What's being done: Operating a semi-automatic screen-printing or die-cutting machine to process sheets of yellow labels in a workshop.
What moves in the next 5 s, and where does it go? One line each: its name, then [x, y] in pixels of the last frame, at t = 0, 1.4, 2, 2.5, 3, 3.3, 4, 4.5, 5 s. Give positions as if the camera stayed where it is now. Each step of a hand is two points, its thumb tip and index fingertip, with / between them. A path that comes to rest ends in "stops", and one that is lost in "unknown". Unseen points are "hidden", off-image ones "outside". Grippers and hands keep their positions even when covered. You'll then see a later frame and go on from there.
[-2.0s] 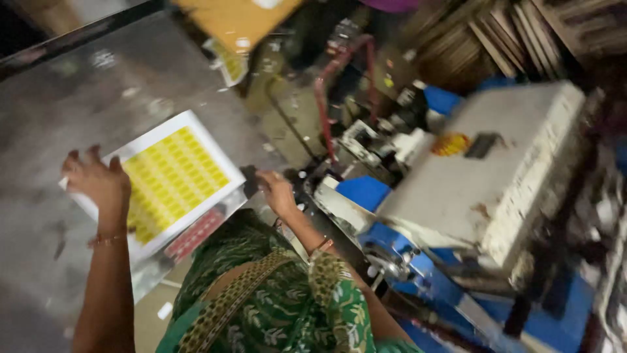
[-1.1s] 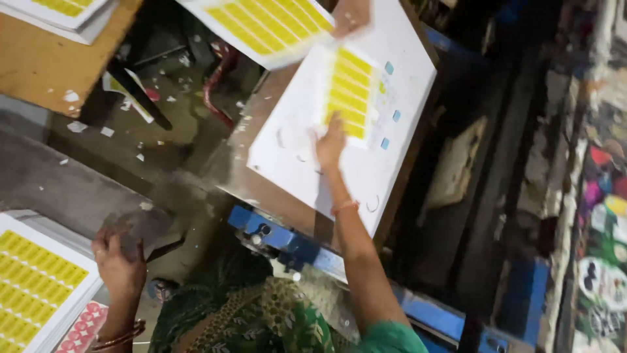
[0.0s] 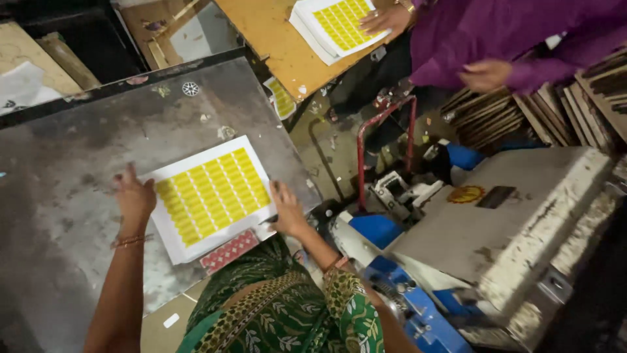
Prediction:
yellow label sheet: [213, 198] [160, 193] [160, 193] hidden hidden hidden hidden hidden hidden
yellow label sheet: hidden [488, 176] [294, 175] [213, 202] [217, 204] [217, 204] [217, 204] [217, 204] hidden
yellow label sheet: [348, 22] [348, 22] [348, 22] hidden hidden hidden [380, 161] [237, 198] [214, 202]
left hand: [152, 180]/[132, 166] [321, 215]/[326, 200] [236, 183]/[235, 188] [146, 179]/[126, 162] [174, 173]/[164, 162] [291, 201]/[290, 181] [299, 218]/[300, 202] [183, 192]/[183, 193] [158, 177]/[154, 169]
right hand: [267, 230]/[269, 184] [426, 196]/[455, 191] [262, 230]/[256, 200] [271, 225]/[277, 182] [289, 225]/[296, 203] [457, 251]/[449, 250] [358, 218]/[372, 194] [248, 228]/[244, 209] [266, 225]/[275, 188]

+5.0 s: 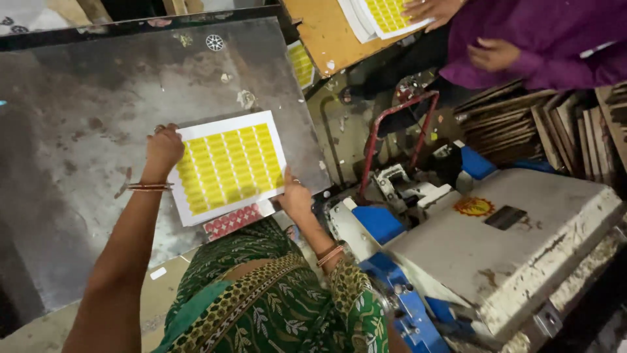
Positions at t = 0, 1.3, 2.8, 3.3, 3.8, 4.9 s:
yellow label sheet: [229, 168] [247, 188] hidden hidden hidden hidden
yellow label sheet: hidden [485, 202] [236, 154] [194, 168] [194, 168] hidden
yellow label sheet: [392, 12] [392, 12] hidden hidden [470, 195] [220, 173]
left hand: [174, 134]/[171, 126] [320, 202]/[325, 187] [235, 119]/[236, 110] [200, 117]/[197, 110] [275, 179]/[274, 176] [164, 140]/[148, 122]
right hand: [276, 199]/[290, 164] [439, 213]/[464, 216] [422, 172]/[424, 169] [553, 339]/[550, 339] [435, 213]/[458, 214] [266, 208]/[278, 173]

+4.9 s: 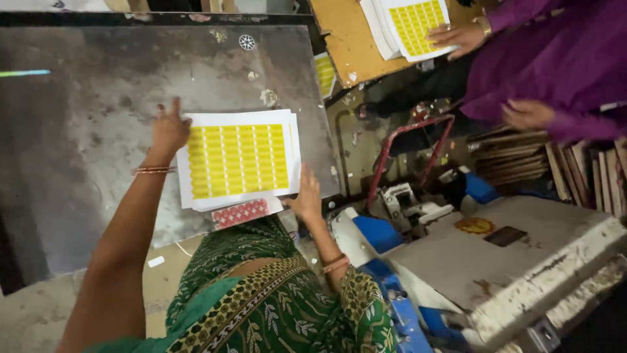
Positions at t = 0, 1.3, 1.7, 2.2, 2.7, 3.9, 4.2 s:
yellow label sheet: [238, 160] [183, 134] [183, 134] hidden hidden hidden hidden
yellow label sheet: hidden [509, 240] [368, 144] [221, 158] [238, 158] [191, 138] [191, 138]
yellow label sheet: [419, 26] [419, 26] [419, 26] [419, 26] hidden [481, 222] [372, 150]
left hand: [190, 119]/[178, 99] [317, 193]/[325, 176] [326, 201]/[325, 180] [177, 138]/[176, 138] [187, 124]/[188, 113] [325, 199]/[332, 186] [333, 204]/[335, 181]
right hand: [282, 197]/[299, 164] [479, 236]/[487, 244] [360, 194]/[362, 179] [256, 205]/[255, 186] [283, 193]/[295, 169] [447, 220]/[477, 223] [349, 195]/[350, 183]

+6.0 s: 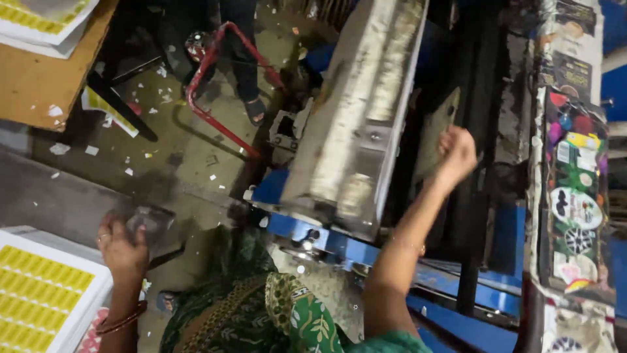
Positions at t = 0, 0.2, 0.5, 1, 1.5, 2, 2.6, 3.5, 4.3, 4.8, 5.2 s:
yellow label sheet: hidden [381, 100] [183, 147] [49, 281] [57, 284] [32, 295] [32, 295] [32, 295] hidden hidden hidden
yellow label sheet: [39, 10] [39, 10] [39, 10] [39, 10] [39, 10] [39, 10] [39, 10] [49, 290] [42, 296] [9, 324] [9, 324]
yellow label sheet: hidden hidden hidden [45, 4] [45, 4] [45, 4] [45, 4] [45, 4] hidden hidden [361, 112]
left hand: [145, 226]/[129, 213] [160, 229]/[152, 216] [170, 240]/[155, 227] outside outside [27, 269]/outside [151, 229]/[134, 213] outside outside [106, 265]/[91, 248] [138, 261]/[125, 247]
right hand: [461, 133]/[443, 131] [365, 118]/[375, 109] [226, 206]/[216, 177] [81, 309]/[60, 291] [122, 275]/[98, 237] [177, 240]/[172, 228] [412, 122]/[411, 116] [73, 313]/[51, 300] [111, 283]/[92, 257] [371, 214]/[360, 213] [329, 143]/[347, 133]

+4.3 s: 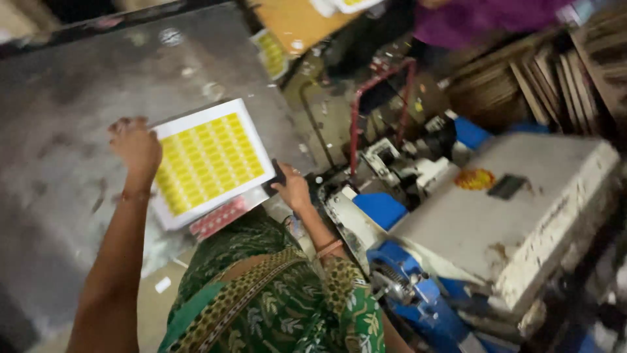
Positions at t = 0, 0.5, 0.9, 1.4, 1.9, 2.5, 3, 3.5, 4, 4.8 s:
yellow label sheet: [208, 163] [169, 167] [169, 167] [169, 167] hidden hidden hidden hidden hidden hidden
yellow label sheet: hidden hidden [481, 178] [312, 126] [211, 180] [205, 181] [154, 179] [154, 179] [154, 179] hidden
yellow label sheet: outside outside outside outside hidden hidden hidden [452, 164] [307, 151] [187, 197]
left hand: [156, 135]/[143, 120] [290, 173]/[289, 154] [307, 184]/[308, 169] [319, 192]/[310, 169] [147, 167]/[136, 160] [156, 160]/[146, 145] [289, 189]/[285, 169] [297, 199]/[299, 184] [259, 178]/[251, 167] [255, 175]/[257, 177]
right hand: [274, 186]/[279, 161] [508, 262]/[494, 256] [452, 186]/[471, 188] [320, 176]/[319, 167] [249, 205]/[246, 182] [274, 212]/[279, 185] [507, 253]/[488, 251] [409, 182]/[434, 171] [264, 192]/[263, 173] [248, 203]/[245, 187]

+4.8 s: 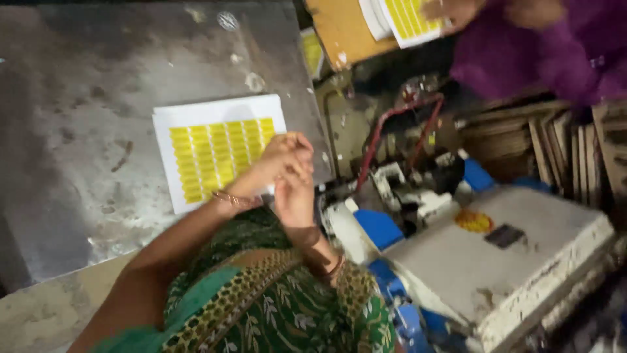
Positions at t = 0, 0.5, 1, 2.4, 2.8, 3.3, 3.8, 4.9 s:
yellow label sheet: [446, 21] [446, 21] [446, 21] [233, 152] [227, 160] [227, 160] [227, 160] hidden
yellow label sheet: hidden hidden hidden hidden hidden [546, 280] [377, 144] [220, 160]
left hand: [304, 143]/[304, 147] [375, 180]/[368, 196] [341, 192]/[342, 186] [179, 115]/[176, 104] [244, 133]/[241, 116] [326, 187]/[330, 174] [303, 200]/[305, 189] [170, 126]/[166, 114]
right hand: [282, 173]/[284, 157] [362, 228]/[361, 210] [519, 249]/[514, 244] [280, 190]/[296, 158] [332, 208]/[338, 199] outside/[573, 346] [365, 208]/[376, 186] [264, 200]/[281, 166]

